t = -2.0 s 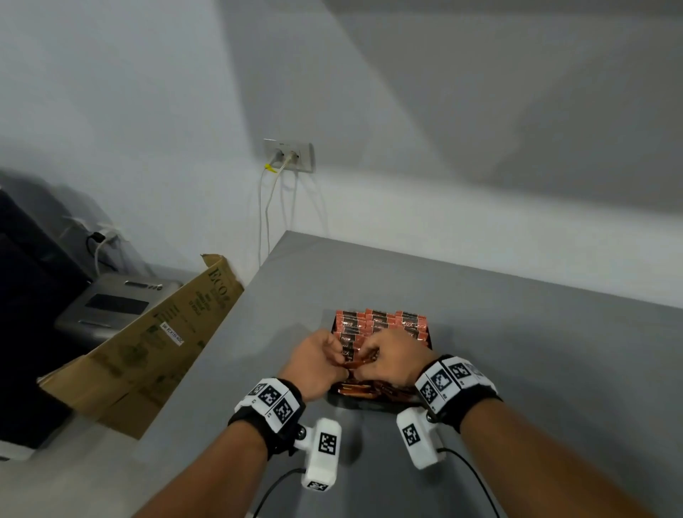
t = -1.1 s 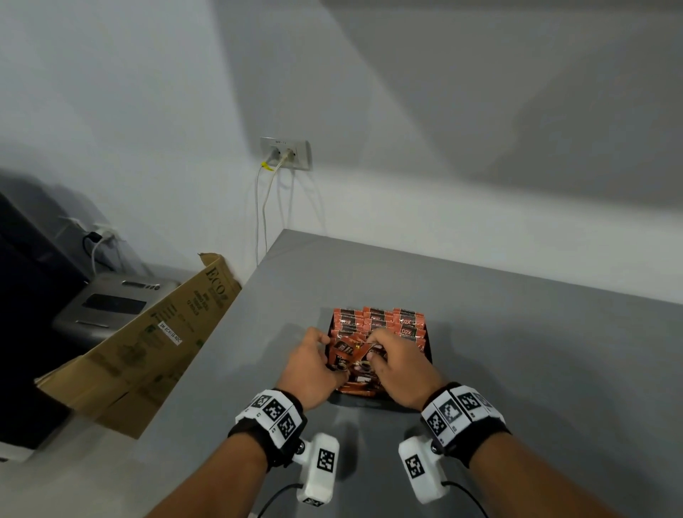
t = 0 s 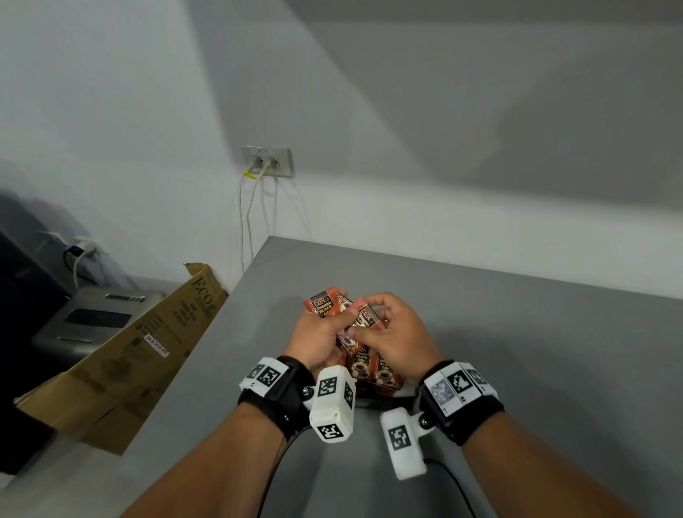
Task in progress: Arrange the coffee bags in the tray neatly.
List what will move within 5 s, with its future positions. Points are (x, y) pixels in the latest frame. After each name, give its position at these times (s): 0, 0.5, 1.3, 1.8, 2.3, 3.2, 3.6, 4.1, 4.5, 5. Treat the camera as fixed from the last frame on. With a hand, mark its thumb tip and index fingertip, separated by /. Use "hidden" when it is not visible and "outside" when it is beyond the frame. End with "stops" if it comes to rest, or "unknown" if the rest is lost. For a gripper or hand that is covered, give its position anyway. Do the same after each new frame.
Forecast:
bunch of orange coffee sachets: (344, 317) (351, 316) (357, 321) (361, 321) (347, 327) (334, 333) (333, 329) (332, 333) (338, 337) (342, 351)
left hand: (354, 312)/(352, 297) (355, 320)/(345, 294) (338, 322)/(343, 316) (339, 307)/(346, 307) (357, 327)/(369, 325) (349, 340)/(340, 304) (342, 345)/(340, 314) (346, 349)/(345, 319) (350, 356)/(352, 328) (350, 371)/(357, 339)
right hand: (347, 330)/(360, 307) (367, 323)/(368, 314) (371, 329)/(378, 301) (382, 318)/(382, 301) (341, 357)/(344, 292) (402, 333)/(394, 336) (397, 369)/(378, 345) (389, 381)/(373, 349) (389, 375)/(368, 361) (380, 385)/(369, 381)

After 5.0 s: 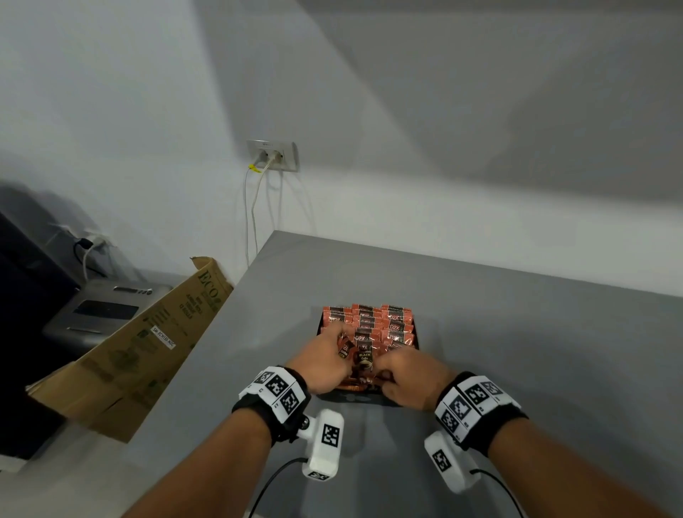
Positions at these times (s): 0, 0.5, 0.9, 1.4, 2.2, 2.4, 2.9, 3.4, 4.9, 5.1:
bunch of orange coffee sachets: (345, 345) (344, 348) (344, 347) (350, 356) (343, 329) (336, 337) (333, 337) (296, 319) hidden hidden
left hand: (352, 365)/(360, 333) (352, 365)/(359, 336) (350, 368)/(361, 336) (350, 382)/(365, 342) (354, 340)/(349, 317) (341, 354)/(348, 329) (342, 353)/(349, 334) (305, 323)/(314, 318) (343, 392)/(352, 365) (342, 380)/(354, 364)
right hand: (382, 380)/(371, 375) (384, 383)/(380, 380) (386, 384)/(380, 376) (383, 388)/(377, 384) (377, 323)/(374, 324) (376, 339)/(371, 339) (373, 344)/(364, 337) (355, 336)/(343, 335) (396, 354)/(394, 352) (385, 389)/(381, 380)

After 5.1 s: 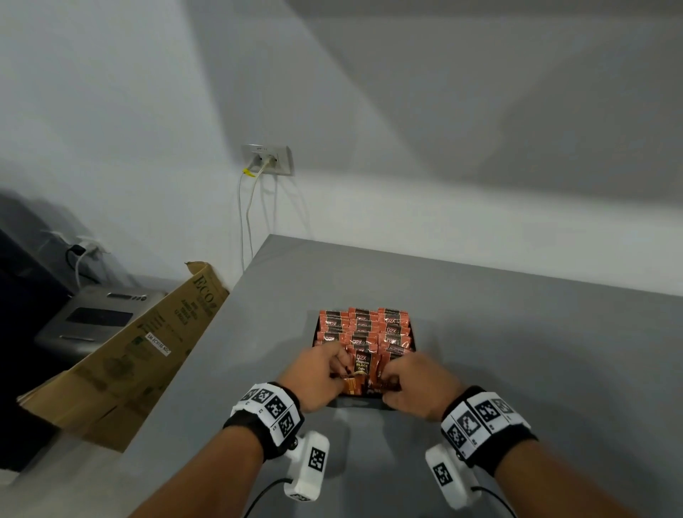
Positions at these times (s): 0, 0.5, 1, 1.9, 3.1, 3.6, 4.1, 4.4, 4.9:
bunch of orange coffee sachets: (360, 387) (331, 341) (354, 336) (354, 328) (369, 322) (369, 312) (368, 313) stops
left hand: (340, 385)/(351, 369) (314, 333)/(327, 322) (342, 334)/(358, 330) (365, 332)/(367, 314) (350, 317)/(353, 304) (361, 319)/(356, 302) (353, 322)/(352, 295) (363, 321)/(353, 291) (364, 322)/(357, 298)
right hand: (383, 393)/(378, 384) (386, 367)/(383, 377) (377, 328)/(378, 323) (348, 349)/(348, 294) (387, 303)/(385, 306) (382, 302)/(385, 296) (391, 301)/(387, 295) (373, 313)/(371, 304) (375, 311)/(373, 299)

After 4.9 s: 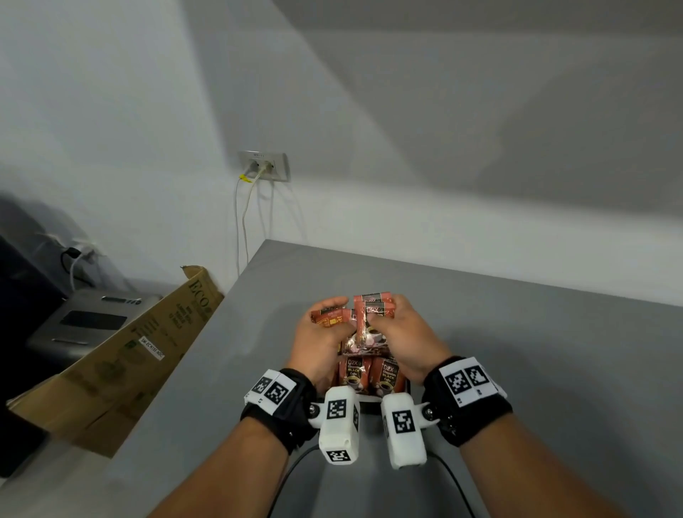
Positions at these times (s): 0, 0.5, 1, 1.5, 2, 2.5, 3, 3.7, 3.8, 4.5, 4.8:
left hand: (356, 327)/(349, 302) (354, 323)/(348, 301) (356, 331)/(356, 303) (359, 325)/(351, 303) (360, 328)/(355, 309) (355, 334)/(348, 312) (351, 330)/(347, 319) (339, 320)/(354, 313) (341, 305)/(368, 307) (366, 323)/(376, 314) (359, 317)/(372, 313)
right hand: (367, 316)/(365, 304) (372, 318)/(368, 306) (370, 320)/(363, 309) (373, 316)/(366, 309) (373, 326)/(366, 314) (382, 317)/(374, 307) (379, 325)/(369, 314) (371, 324)/(366, 308) (366, 326)/(361, 308) (348, 361)/(338, 295) (345, 364)/(332, 304)

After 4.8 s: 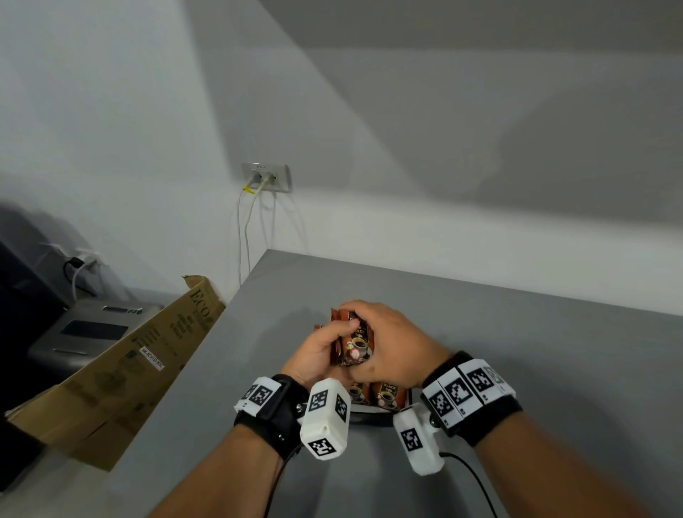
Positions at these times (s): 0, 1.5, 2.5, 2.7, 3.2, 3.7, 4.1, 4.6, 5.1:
bunch of orange coffee sachets: (351, 337) (323, 347) (300, 359) (304, 364) (322, 356) (290, 357) (308, 356) (309, 354) (333, 351)
left hand: (361, 326)/(373, 323) (331, 343)/(331, 322) (309, 364)/(307, 336) (317, 372)/(312, 343) (341, 375)/(332, 340) (297, 360)/(291, 335) (325, 372)/(309, 340) (317, 359)/(317, 339) (350, 370)/(340, 342)
right hand: (346, 373)/(334, 314) (401, 385)/(394, 384) (368, 362)/(355, 369) (374, 369)/(354, 373) (334, 351)/(328, 343) (340, 372)/(322, 374) (333, 355)/(320, 345) (367, 377)/(353, 378) (351, 354)/(344, 346)

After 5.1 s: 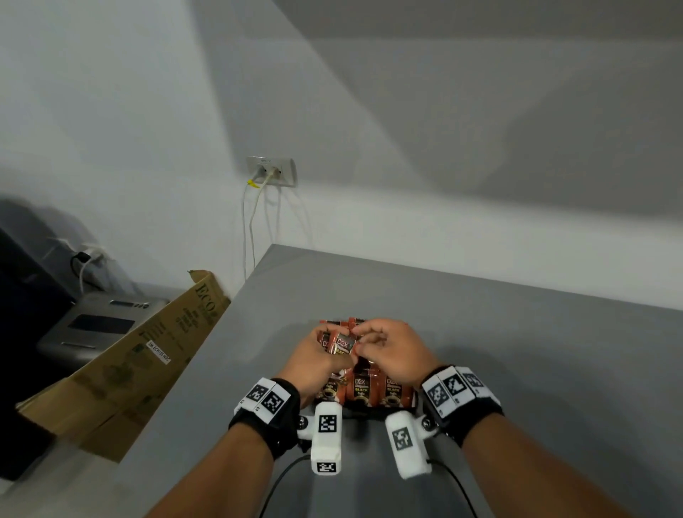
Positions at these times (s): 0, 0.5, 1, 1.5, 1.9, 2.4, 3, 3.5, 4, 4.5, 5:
black tray of coffee sachets: (366, 377) (366, 377) (366, 377) (366, 377) (366, 377) (366, 377) (366, 377) (366, 377) (366, 377) (368, 366) (372, 359)
bunch of orange coffee sachets: (338, 346) (331, 345) (343, 354) (333, 359) (333, 379) hidden hidden hidden hidden hidden hidden
left hand: (355, 364)/(346, 337) (337, 352)/(345, 336) (358, 367)/(350, 339) (329, 355)/(337, 344) (328, 365)/(336, 365) (329, 376)/(340, 368) (326, 373)/(334, 364) (357, 361)/(349, 326) (356, 350)/(342, 318) (316, 358)/(325, 348) (320, 352)/(330, 340)
right hand: (357, 349)/(350, 341) (414, 373)/(402, 380) (385, 369)/(380, 352) (397, 352)/(390, 355) (382, 373)/(373, 376) (376, 375)/(371, 385) (377, 375)/(373, 382) (367, 364)/(385, 328) (372, 352)/(390, 323) (414, 360)/(406, 358) (420, 355)/(410, 352)

